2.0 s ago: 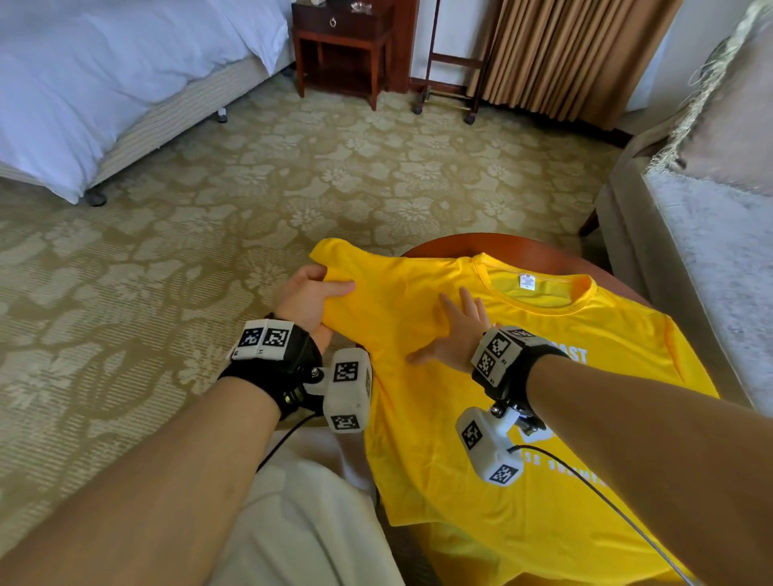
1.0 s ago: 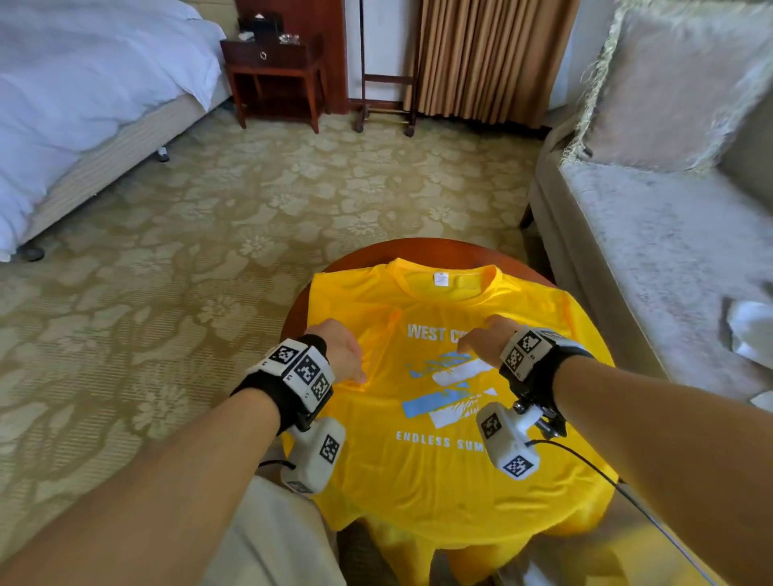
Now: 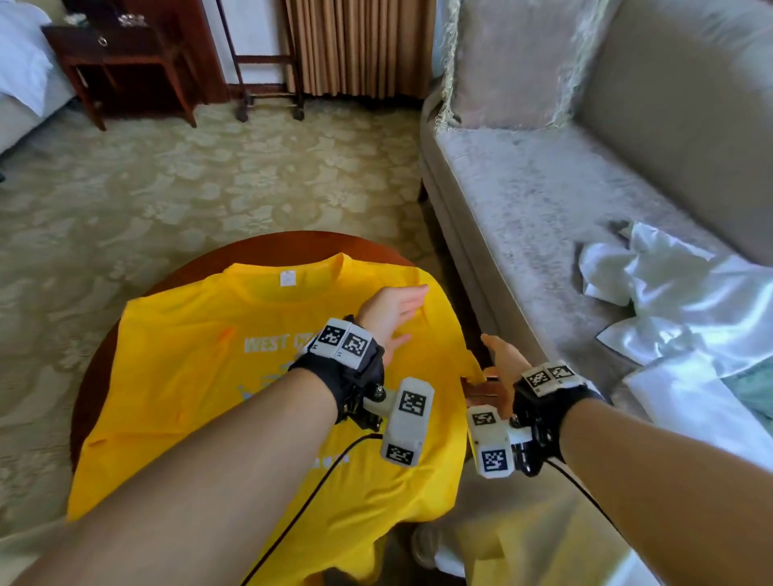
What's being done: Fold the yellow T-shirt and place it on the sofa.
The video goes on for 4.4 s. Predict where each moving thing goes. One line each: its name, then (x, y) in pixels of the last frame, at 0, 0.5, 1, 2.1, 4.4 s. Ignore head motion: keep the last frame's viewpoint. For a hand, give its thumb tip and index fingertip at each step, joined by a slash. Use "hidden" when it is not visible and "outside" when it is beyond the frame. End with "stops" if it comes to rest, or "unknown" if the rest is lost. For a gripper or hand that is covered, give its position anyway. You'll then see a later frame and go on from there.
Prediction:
yellow T-shirt: (278, 405) (272, 399) (280, 411) (295, 411) (277, 456)
left hand: (425, 287)/(426, 290) (404, 295)/(408, 302) (391, 280)/(403, 296) (188, 293)/(191, 282) (168, 427)/(141, 395)
right hand: (479, 346)/(471, 359) (464, 334)/(471, 351) (447, 298)/(455, 262) (418, 278)/(438, 265) (394, 389)/(409, 359)

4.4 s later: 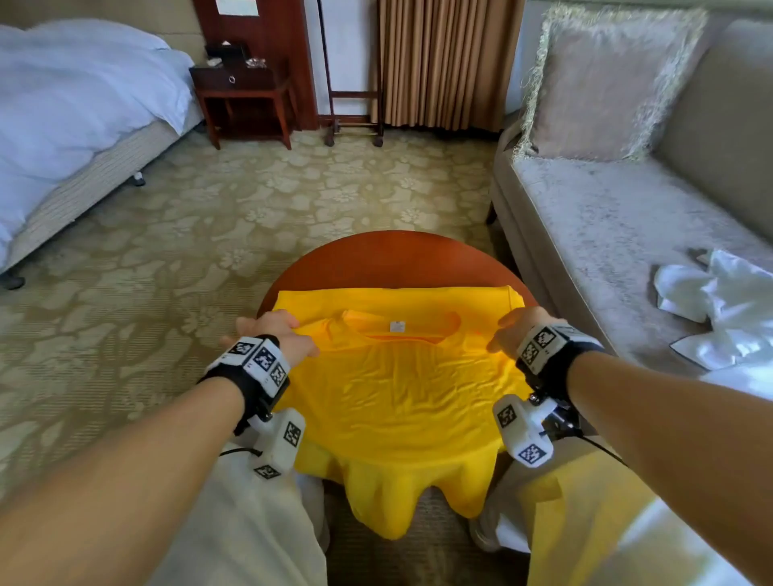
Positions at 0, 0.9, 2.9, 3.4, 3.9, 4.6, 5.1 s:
yellow T-shirt: (396, 389) (400, 388) (398, 372) (397, 375) (395, 379) (397, 402) (398, 426)
left hand: (325, 352)/(302, 330) (329, 366)/(339, 368) (281, 324)/(262, 322) unknown
right hand: (491, 351)/(501, 332) (468, 362)/(476, 364) unknown

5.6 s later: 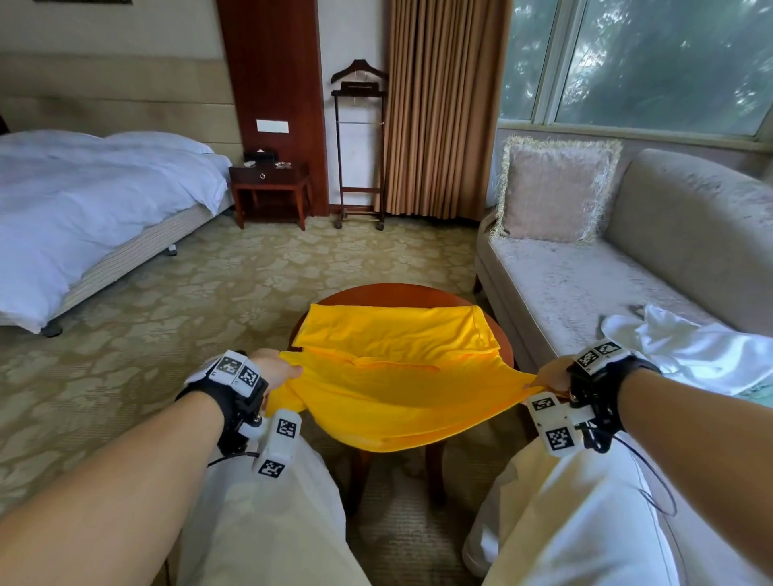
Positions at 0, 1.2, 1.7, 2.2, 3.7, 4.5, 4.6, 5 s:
yellow T-shirt: (396, 375) (397, 357) (396, 349) (396, 348) (391, 338) (405, 339) (406, 338) (411, 346)
left hand: (301, 368)/(277, 365) (274, 320)/(274, 317) (288, 301)/(286, 300) (309, 293)/(305, 289) (348, 327)/(327, 329) (350, 365)/(325, 365) (351, 360)/(323, 364) (354, 376)/(343, 360)

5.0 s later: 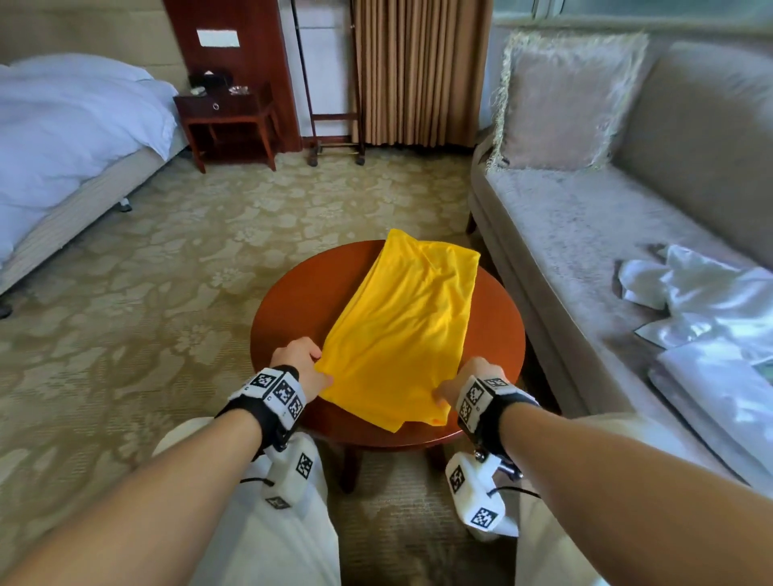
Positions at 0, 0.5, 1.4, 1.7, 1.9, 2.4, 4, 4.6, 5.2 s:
yellow T-shirt: (401, 332) (409, 360) (405, 359) (404, 350) (403, 337) (400, 334) (408, 355) (407, 353) (398, 348)
left hand: (333, 377)/(317, 355) (364, 426)/(338, 420) (337, 340)/(332, 321) (347, 309)/(337, 317) (346, 284)/(328, 283) (356, 276)/(347, 287) (366, 383)/(340, 386) (354, 391)/(354, 351) (336, 338)/(329, 341)
right hand: (439, 394)/(462, 383) (465, 441)/(470, 432) (472, 345)/(463, 332) (459, 320)/(471, 325) (448, 286)/(476, 290) (438, 282)/(457, 286) (462, 369)/(477, 372) (462, 344)/(475, 357) (456, 346)/(468, 331)

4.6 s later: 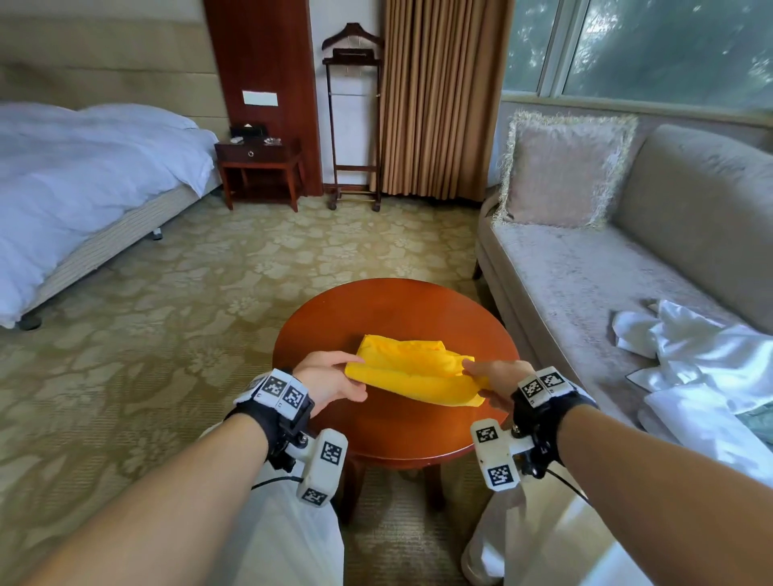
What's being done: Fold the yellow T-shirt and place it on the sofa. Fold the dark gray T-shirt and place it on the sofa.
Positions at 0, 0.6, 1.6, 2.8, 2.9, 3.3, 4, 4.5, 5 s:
yellow T-shirt: (414, 372) (406, 367) (400, 362) (427, 382) (440, 384) (559, 367) outside outside outside
left hand: (367, 401)/(368, 368) (353, 355)/(346, 359) (358, 339)/(340, 355) (411, 369)/(368, 353) (424, 371)/(375, 354) (526, 343)/(497, 328) (754, 365)/(678, 336) (749, 414)/(700, 388) outside/(736, 373)
right hand: (462, 368)/(473, 380) (457, 369)/(468, 359) (454, 355)/(458, 366) (459, 374)/(472, 375) (464, 380)/(484, 376) (584, 371)/(603, 366) outside outside outside

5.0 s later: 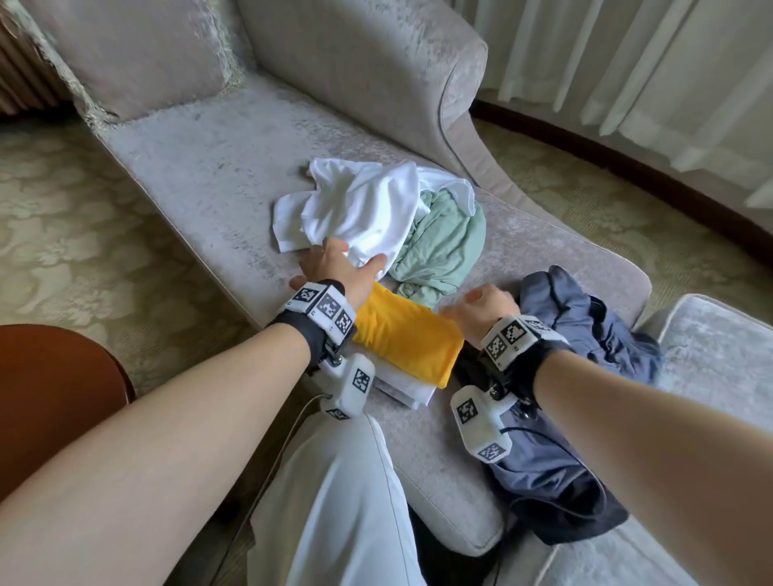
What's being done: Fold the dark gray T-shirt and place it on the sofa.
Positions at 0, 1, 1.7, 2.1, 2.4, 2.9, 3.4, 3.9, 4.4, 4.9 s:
dark gray T-shirt: (577, 369) (561, 371) (326, 255) outside hidden hidden hidden hidden hidden hidden
left hand: (387, 255)/(350, 251) (535, 355)/(543, 340) (236, 353)/(220, 211) unknown
right hand: (438, 312)/(462, 306) (546, 354)/(558, 346) (340, 95)/(340, 144) unknown

